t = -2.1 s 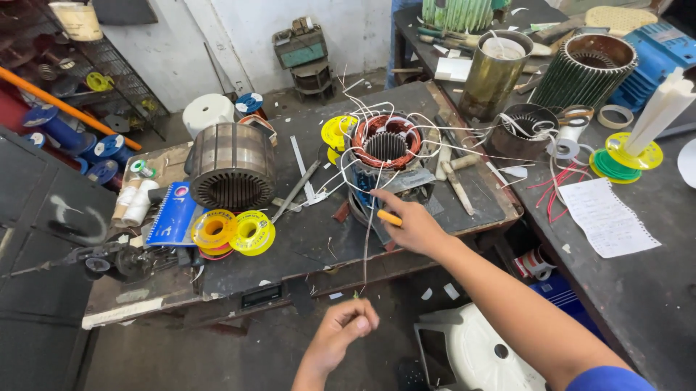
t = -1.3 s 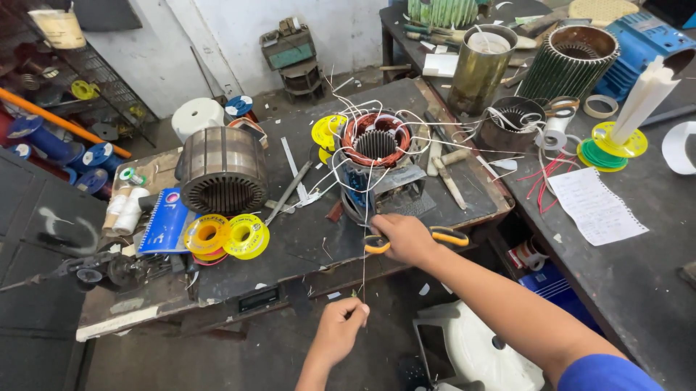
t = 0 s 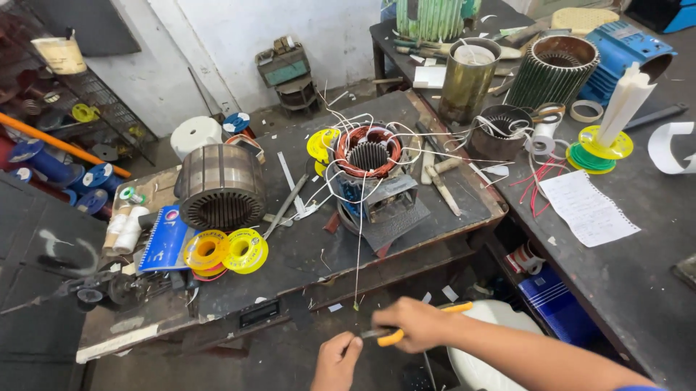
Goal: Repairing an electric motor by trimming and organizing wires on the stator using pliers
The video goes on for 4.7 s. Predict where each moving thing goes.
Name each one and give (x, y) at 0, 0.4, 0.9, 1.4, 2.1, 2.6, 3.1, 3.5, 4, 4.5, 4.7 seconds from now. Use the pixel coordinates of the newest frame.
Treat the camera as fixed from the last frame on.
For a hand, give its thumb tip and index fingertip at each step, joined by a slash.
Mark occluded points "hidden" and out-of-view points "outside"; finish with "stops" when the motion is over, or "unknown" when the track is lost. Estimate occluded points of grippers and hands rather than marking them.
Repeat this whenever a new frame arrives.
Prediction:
yellow-handled cutters: (408, 329) (430, 326) (444, 323) (448, 320) (479, 275) (475, 290) (485, 287) (444, 295) (433, 309) (428, 252) (428, 295)
white-sleeved lead wire: (359, 244) (455, 209) stops
white-sleeved lead wire: hidden hidden hidden hidden (420, 224) (424, 232) (401, 246) (394, 239) (382, 242) (383, 237) (384, 244)
left hand: (358, 336)/(345, 356) (304, 308)/(309, 314) (411, 229)/(406, 187) (376, 235)/(368, 200) (463, 301)/(476, 307) (444, 291)/(469, 320) (422, 332)/(433, 341) (406, 337)/(417, 339) (390, 348)/(402, 349) (373, 361)/(376, 364) (375, 364)/(373, 375)
right hand: (395, 339)/(387, 335) (425, 338)/(422, 333) (444, 338)/(433, 325) (449, 336)/(443, 332) (462, 279)/(466, 279) (457, 285)/(445, 272) (455, 285)/(449, 275) (420, 304)/(412, 300) (403, 321)/(399, 316) (399, 256)/(399, 251) (405, 304)/(402, 297)

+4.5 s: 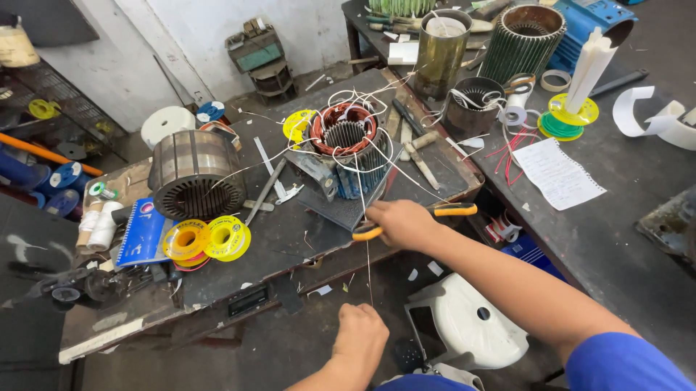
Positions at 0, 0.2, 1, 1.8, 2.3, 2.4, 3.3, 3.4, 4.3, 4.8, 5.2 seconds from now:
yellow-handled cutters: (408, 223) (409, 263) (413, 271) (407, 275) (398, 224) (394, 222) (422, 240) (426, 268) (399, 256) (406, 229) (397, 263)
left hand: (361, 331)/(363, 335) (362, 333)/(361, 344) (366, 328)/(366, 326) (347, 340)/(359, 314) (346, 347)/(357, 315) (345, 341)/(350, 295) (363, 291)/(355, 309) (366, 296)/(356, 310) (372, 306)/(367, 309) (372, 304)/(364, 314) (370, 311)/(362, 318)
right hand: (380, 229)/(379, 223) (388, 274)/(385, 267) (395, 284)/(385, 278) (391, 287)/(375, 282) (373, 231)/(345, 203) (365, 231)/(348, 211) (393, 241)/(375, 213) (392, 272)/(395, 263) (386, 272)/(375, 263) (386, 232)/(378, 223) (369, 267)/(370, 258)

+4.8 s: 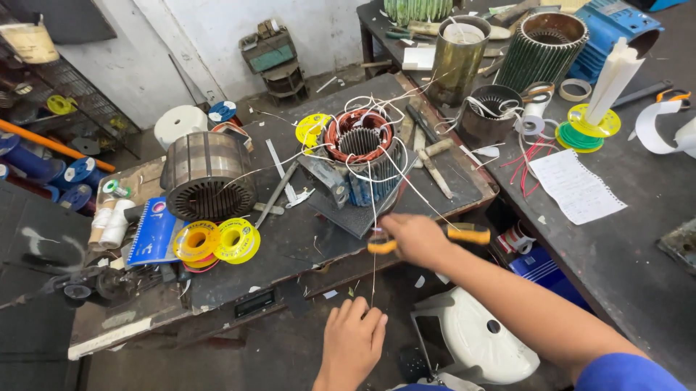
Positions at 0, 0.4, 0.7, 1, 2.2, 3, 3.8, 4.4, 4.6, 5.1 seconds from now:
yellow-handled cutters: (419, 240) (409, 275) (405, 255) (408, 253) (412, 188) (398, 249) (396, 255) (398, 266) stops
left hand: (383, 317)/(374, 326) (380, 324)/(372, 331) (376, 326)/(370, 335) (374, 338)/(369, 343) (328, 238)/(325, 194) (356, 301)/(372, 305) (354, 321)/(365, 321) (355, 331)/(351, 323) (355, 331)/(352, 334) (360, 331)/(357, 335)
right hand: (398, 243)/(390, 233) (380, 278)/(381, 269) (382, 254)/(382, 249) (379, 252)/(382, 248) (403, 208)/(397, 196) (370, 255)/(369, 248) (368, 263)/(370, 253) (373, 289)/(369, 281) (381, 283)/(373, 276) (381, 281)/(376, 273)

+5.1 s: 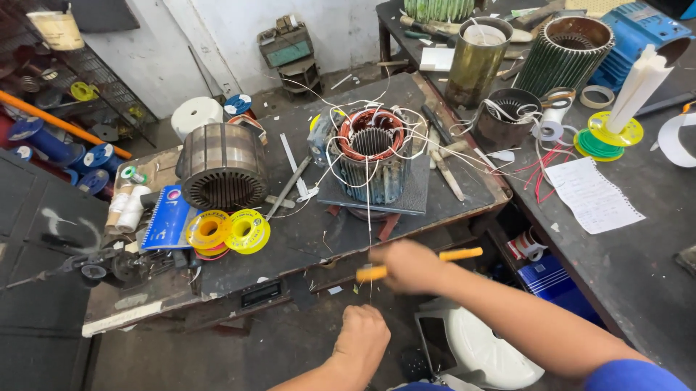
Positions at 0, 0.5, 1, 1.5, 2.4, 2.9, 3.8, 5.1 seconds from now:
yellow-handled cutters: (411, 265) (408, 259) (409, 277) (444, 268) (415, 263) (415, 257) (414, 249) (402, 223)
white-sleeved lead wire: (369, 217) (366, 221) (324, 196) stops
white-sleeved lead wire: hidden hidden (368, 180) (374, 220) (370, 219) (372, 217) (368, 220) (359, 208)
left hand: (366, 325)/(363, 330) (359, 332)/(357, 315) (288, 300)/(300, 281) (387, 322)/(385, 323) (380, 326)/(373, 346) (379, 325)/(373, 345) (382, 329)/(372, 348) (337, 308)/(351, 309)
right hand: (389, 278)/(385, 269) (387, 264)/(382, 251) (391, 281)/(396, 283) (410, 258)/(413, 258) (391, 276)/(386, 267) (397, 265)/(389, 250) (386, 263)/(384, 253) (392, 233)/(389, 228)

